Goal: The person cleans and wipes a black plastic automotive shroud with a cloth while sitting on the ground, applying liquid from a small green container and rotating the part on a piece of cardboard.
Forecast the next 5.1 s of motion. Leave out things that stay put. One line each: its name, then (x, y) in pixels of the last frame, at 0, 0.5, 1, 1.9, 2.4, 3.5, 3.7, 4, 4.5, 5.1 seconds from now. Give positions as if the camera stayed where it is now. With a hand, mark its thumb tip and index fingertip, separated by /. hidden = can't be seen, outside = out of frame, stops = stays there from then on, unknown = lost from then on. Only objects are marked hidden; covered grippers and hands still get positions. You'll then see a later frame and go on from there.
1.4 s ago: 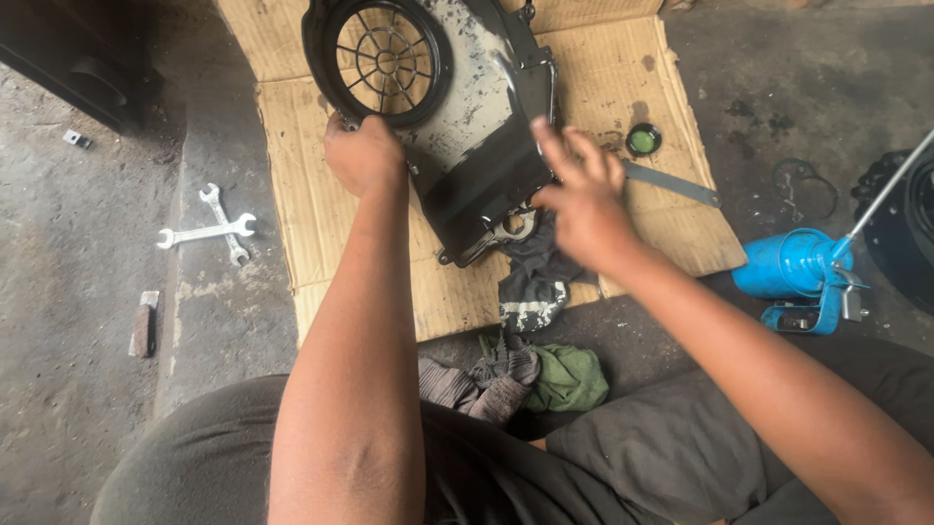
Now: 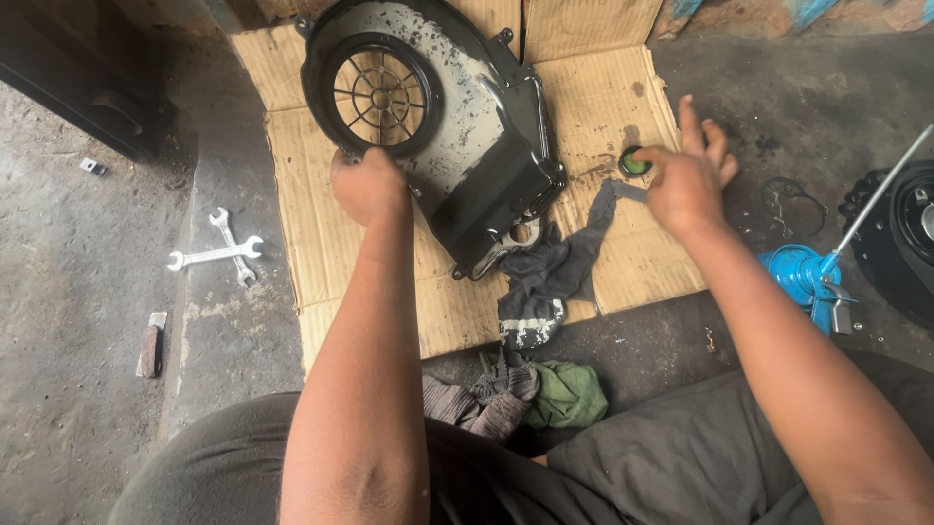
black plastic fan shroud: (438, 128) (438, 131) (435, 127) (434, 128) (443, 118) (453, 108) (450, 110) (447, 115) (442, 122) (456, 98)
left hand: (372, 154)/(350, 145) (370, 155)/(349, 146) (369, 153)/(350, 145) (367, 151)/(342, 146) (379, 142)/(350, 131) (383, 117)/(348, 93) (383, 117)/(358, 98) (374, 127)/(347, 117) (370, 145)/(352, 136) (385, 99)/(361, 82)
right hand: (664, 187)/(635, 162) (632, 206)/(618, 169) (573, 239)/(536, 210) (582, 220)/(532, 218) (545, 229)/(530, 218) (554, 252)/(506, 227) (552, 232)/(513, 224) (549, 224)/(517, 227) (586, 237)/(538, 226) (539, 222)/(546, 228)

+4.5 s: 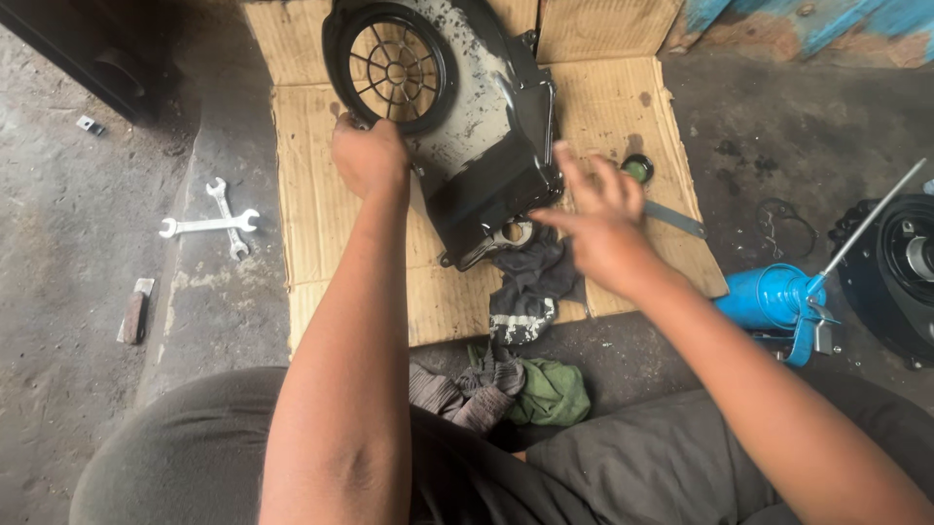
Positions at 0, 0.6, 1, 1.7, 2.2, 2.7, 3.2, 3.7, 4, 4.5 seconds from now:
black plastic fan shroud: (452, 109) (469, 86) (471, 85) (466, 85) (463, 86) (464, 91) (468, 95) (468, 94) (471, 97) (486, 95)
left hand: (378, 126)/(362, 115) (399, 80)/(375, 61) (412, 70)/(383, 51) (393, 68)/(373, 56) (393, 71)/(370, 60) (394, 74)/(372, 69) (400, 77)/(377, 74) (400, 79)/(379, 75) (399, 81)/(378, 69) (409, 78)/(381, 42)
right hand: (585, 238)/(538, 222) (540, 218)/(546, 225) (547, 199)/(522, 215) (666, 213)/(640, 174) (661, 208)/(641, 167) (604, 222)/(568, 185) (557, 244)/(516, 217) (567, 241)/(517, 223) (578, 227)/(518, 222) (535, 231)/(524, 234)

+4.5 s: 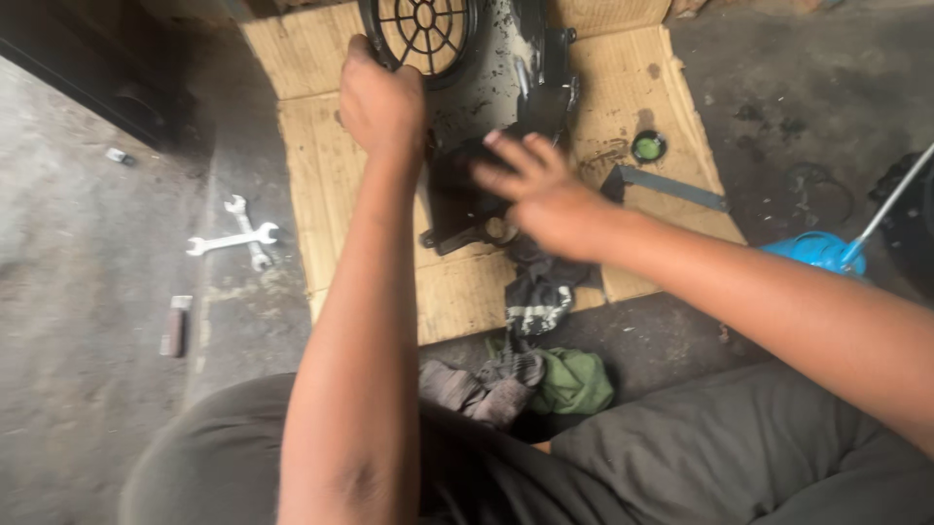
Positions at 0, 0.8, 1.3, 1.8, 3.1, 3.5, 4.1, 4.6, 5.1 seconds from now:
black plastic fan shroud: (474, 85) (465, 98) (441, 119) (438, 109) (441, 110) (441, 108) (443, 106) (446, 116) (440, 98)
left hand: (395, 75)/(365, 42) (381, 94)/(364, 77) (373, 143)/(354, 130) (372, 139)/(345, 130) (373, 136)/(358, 122) (372, 137)/(354, 126) (374, 132)/(362, 119) (386, 152)/(356, 147) (385, 139)/(350, 131)
right hand: (535, 219)/(524, 223) (575, 224)/(529, 209) (597, 212)/(561, 182) (587, 196)/(556, 172) (583, 210)/(535, 200) (595, 206)/(550, 186) (600, 203)/(561, 175) (600, 197)/(569, 170) (585, 209)/(548, 201)

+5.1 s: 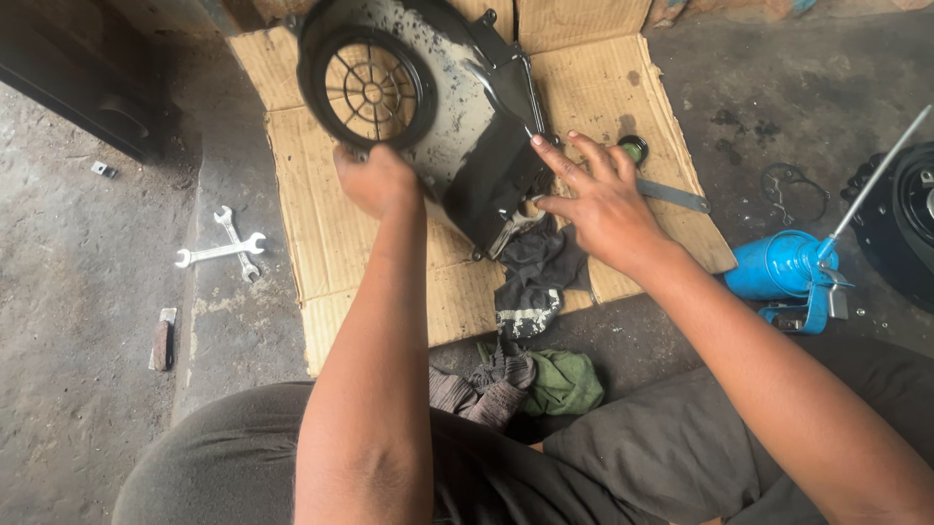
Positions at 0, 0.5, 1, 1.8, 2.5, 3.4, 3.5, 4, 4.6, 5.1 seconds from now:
black plastic fan shroud: (432, 111) (472, 65) (495, 62) (488, 67) (483, 71) (480, 72) (478, 75) stops
left hand: (380, 152)/(344, 145) (402, 88)/(365, 46) (422, 85)/(397, 45) (421, 93)/(388, 54) (418, 90)/(386, 50) (418, 88)/(385, 50) (416, 87)/(385, 53) (414, 90)/(373, 50) (412, 91)/(385, 55) (414, 88)/(373, 48)
right hand: (578, 215)/(542, 209) (598, 193)/(559, 166) (656, 176)/(635, 143) (599, 203)/(560, 164) (557, 227)/(520, 205) (560, 228)/(519, 208) (557, 225)/(518, 197) (559, 209)/(521, 193) (551, 228)/(507, 211) (547, 232)/(504, 206)

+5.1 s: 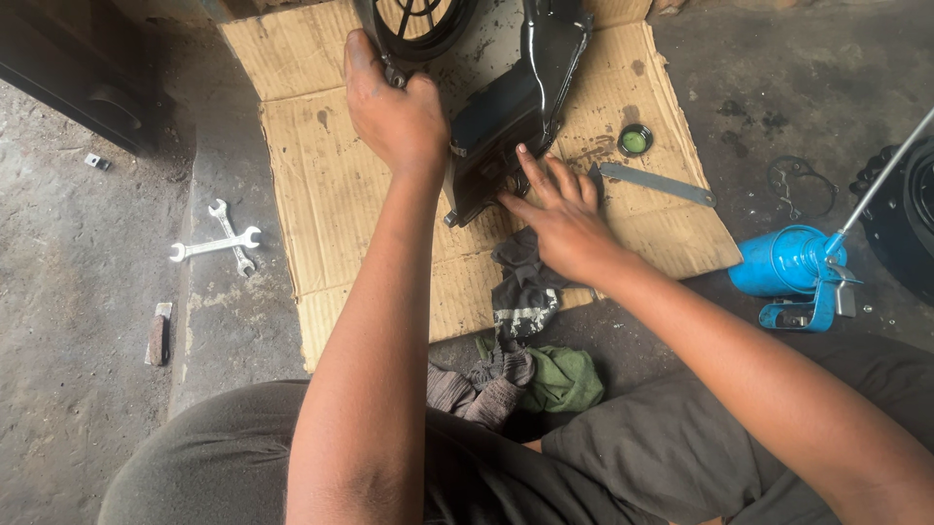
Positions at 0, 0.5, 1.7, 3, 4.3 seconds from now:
black plastic fan shroud: (479, 67) (481, 65) (477, 65) (422, 97) (420, 100)
left hand: (410, 75)/(366, 32) (412, 78)/(378, 34) (406, 77)/(348, 32) (366, 137)/(331, 128) (365, 137)/(326, 130)
right hand: (548, 226)/(504, 199) (553, 221)/(510, 193) (552, 227)/(511, 198) (571, 206)/(530, 189) (552, 218)/(517, 223)

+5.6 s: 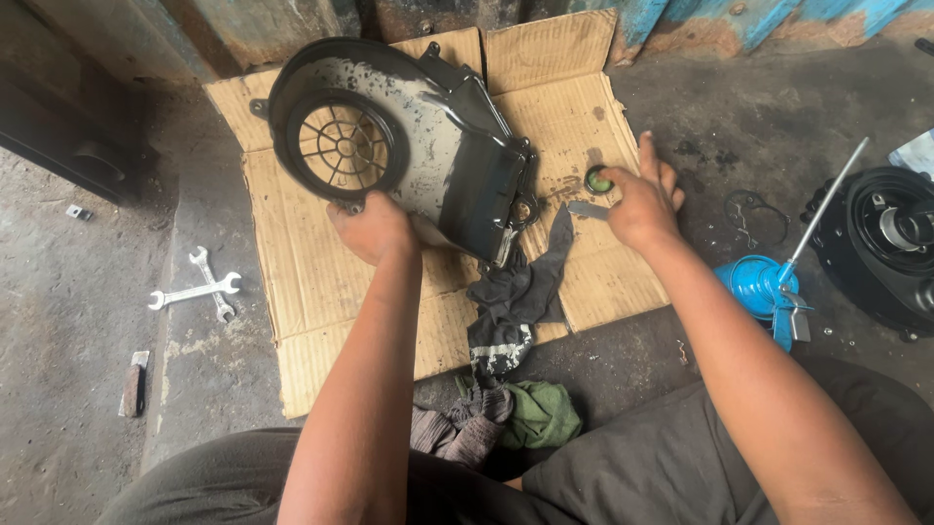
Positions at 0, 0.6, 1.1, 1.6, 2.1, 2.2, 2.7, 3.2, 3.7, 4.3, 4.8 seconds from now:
right hand: (620, 211)/(599, 176) (557, 250)/(515, 239) (558, 250)/(514, 240) (556, 279)/(508, 253) (533, 301)/(497, 261) (534, 293)/(499, 264) (535, 278)/(504, 248) (614, 211)/(586, 185) (624, 215)/(600, 180) (628, 209)/(608, 178) (607, 219)/(590, 186)

